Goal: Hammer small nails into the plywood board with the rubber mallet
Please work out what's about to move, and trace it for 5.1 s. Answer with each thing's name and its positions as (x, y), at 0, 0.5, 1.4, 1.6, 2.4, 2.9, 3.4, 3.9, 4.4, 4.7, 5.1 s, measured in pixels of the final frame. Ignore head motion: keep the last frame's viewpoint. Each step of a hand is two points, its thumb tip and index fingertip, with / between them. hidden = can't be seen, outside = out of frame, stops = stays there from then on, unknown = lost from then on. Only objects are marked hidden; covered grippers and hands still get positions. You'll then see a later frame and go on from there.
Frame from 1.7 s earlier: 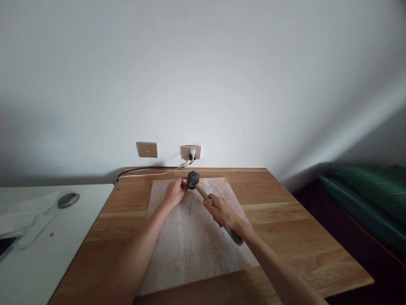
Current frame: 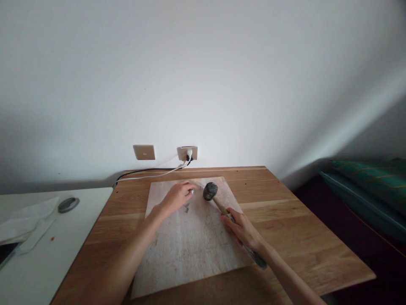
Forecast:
rubber mallet with wooden handle: (226, 213) (225, 213) (221, 209) (208, 201) (199, 200) (198, 200) (198, 199) (211, 206) (222, 217) stops
left hand: (190, 192)/(198, 191) (179, 188)/(181, 188) (179, 190)/(182, 187) (178, 190)/(182, 185) (176, 192)/(182, 183) (176, 191)/(181, 183) (175, 191)/(181, 184) (178, 195)/(186, 188) (183, 206)/(187, 211) (180, 211)/(187, 214) (183, 211)/(186, 216)
right hand: (221, 216)/(225, 221) (220, 215)/(226, 223) (216, 210)/(220, 218) (204, 204)/(208, 210) (197, 203)/(201, 208) (196, 204)/(198, 208) (195, 203)/(197, 208) (207, 209)/(210, 215) (218, 219)/(222, 225) stops

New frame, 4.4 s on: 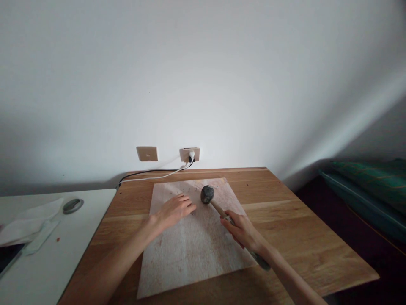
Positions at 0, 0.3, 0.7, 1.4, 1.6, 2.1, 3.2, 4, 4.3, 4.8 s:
rubber mallet with wooden handle: (225, 217) (224, 217) (224, 217) (225, 216) (225, 217) (225, 216) (226, 216) (208, 205) (197, 199) (196, 200)
left hand: (186, 207)/(190, 211) (184, 211)/(191, 214) (186, 212)/(189, 217) (176, 189)/(178, 187) (175, 190)/(176, 188) (174, 190)/(178, 190) (176, 190)/(177, 190) (175, 192)/(179, 187) stops
right hand: (221, 219)/(226, 226) (221, 219)/(224, 226) (221, 219)/(225, 226) (221, 218)/(227, 226) (221, 218)/(227, 227) (222, 218)/(226, 226) (222, 218)/(227, 226) (204, 209)/(209, 215) (193, 202)/(197, 206) (194, 203)/(197, 207)

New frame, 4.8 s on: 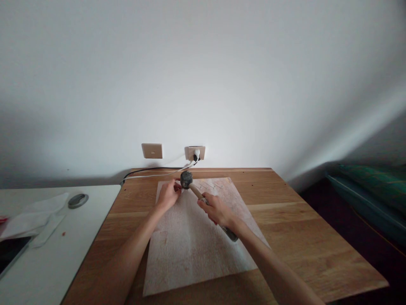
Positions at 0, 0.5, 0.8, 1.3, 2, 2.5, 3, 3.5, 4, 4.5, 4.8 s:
rubber mallet with wooden handle: (202, 198) (201, 198) (201, 198) (211, 200) (234, 214) (235, 215) (235, 214) (227, 212) (195, 199) stops
left hand: (178, 191)/(182, 183) (177, 191)/(182, 182) (177, 191)/(182, 182) (180, 190)/(181, 179) (192, 198)/(199, 199) (175, 190)/(177, 189) (174, 190)/(177, 190) (175, 191)/(177, 190) (171, 192)/(176, 185) stops
right hand: (199, 202)/(203, 206) (199, 202)/(201, 206) (200, 203)/(201, 206) (208, 203)/(211, 207) (230, 216)/(234, 222) (230, 216)/(235, 222) (230, 216)/(235, 222) (223, 214)/(227, 223) (192, 203)/(196, 207) (191, 203)/(193, 207) (190, 205)/(191, 209)

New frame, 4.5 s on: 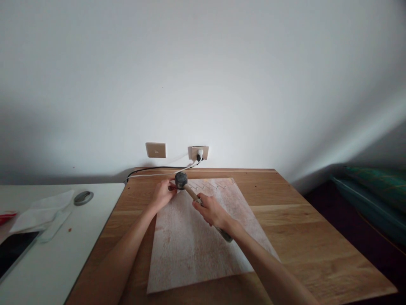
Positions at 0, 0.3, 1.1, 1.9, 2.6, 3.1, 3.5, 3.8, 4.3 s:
rubber mallet with wooden handle: (197, 199) (197, 200) (234, 235) (303, 217) stops
plywood board: (203, 226) (203, 226) (203, 226) (206, 228) (272, 213) (279, 209) stops
left hand: (174, 191)/(179, 181) (174, 191)/(179, 181) (178, 190)/(180, 182) (169, 194)/(166, 189) (231, 190)/(232, 188) (201, 197)/(207, 191) (201, 199)/(208, 196) (202, 196)/(207, 192) (218, 189)/(220, 185)
right hand: (195, 203)/(196, 207) (194, 204)/(194, 208) (232, 220)/(224, 219) (244, 250)/(243, 231) (326, 244)/(313, 234) (295, 238)/(289, 232) (262, 242)/(256, 234) (261, 242)/(254, 235) (317, 234)/(316, 226)

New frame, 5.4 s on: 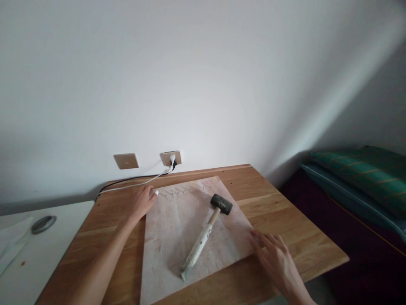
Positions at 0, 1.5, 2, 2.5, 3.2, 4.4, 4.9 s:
plywood board: (193, 230) (181, 231) stops
left hand: (154, 192)/(154, 189) (156, 198)/(163, 195) (159, 206)/(163, 203) (160, 196)/(167, 196) (168, 200)/(169, 201) (166, 195)/(172, 195) (166, 193)/(172, 194)
right hand: (255, 244)/(247, 240) (188, 198)/(188, 193) (193, 191)/(195, 185) (189, 198)/(189, 193) (185, 195)/(186, 188) (177, 202)/(177, 196) (172, 197)/(172, 190)

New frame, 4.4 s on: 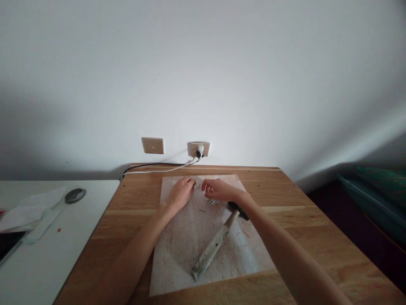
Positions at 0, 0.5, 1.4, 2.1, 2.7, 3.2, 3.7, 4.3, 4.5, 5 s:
plywood board: (207, 226) (207, 226) (207, 226) (208, 224) (208, 223) (208, 221) (168, 233) (146, 235) (146, 234) (196, 232)
left hand: (190, 186)/(195, 187) (190, 184)/(196, 186) (190, 208)/(191, 205) (177, 217)/(180, 220) (186, 210)/(197, 205) (163, 240)/(167, 231) (116, 242)/(115, 231) (84, 234)/(84, 227) (91, 234)/(90, 226) (146, 238)/(148, 227)
right hand: (202, 195)/(201, 189) (195, 189)/(196, 182) (210, 209)/(207, 206) (262, 243)/(258, 243) (265, 240)/(258, 237) (269, 239)/(264, 233) (235, 254)/(229, 247) (213, 257)/(206, 251) (211, 260)/(204, 253) (260, 243)/(256, 239)

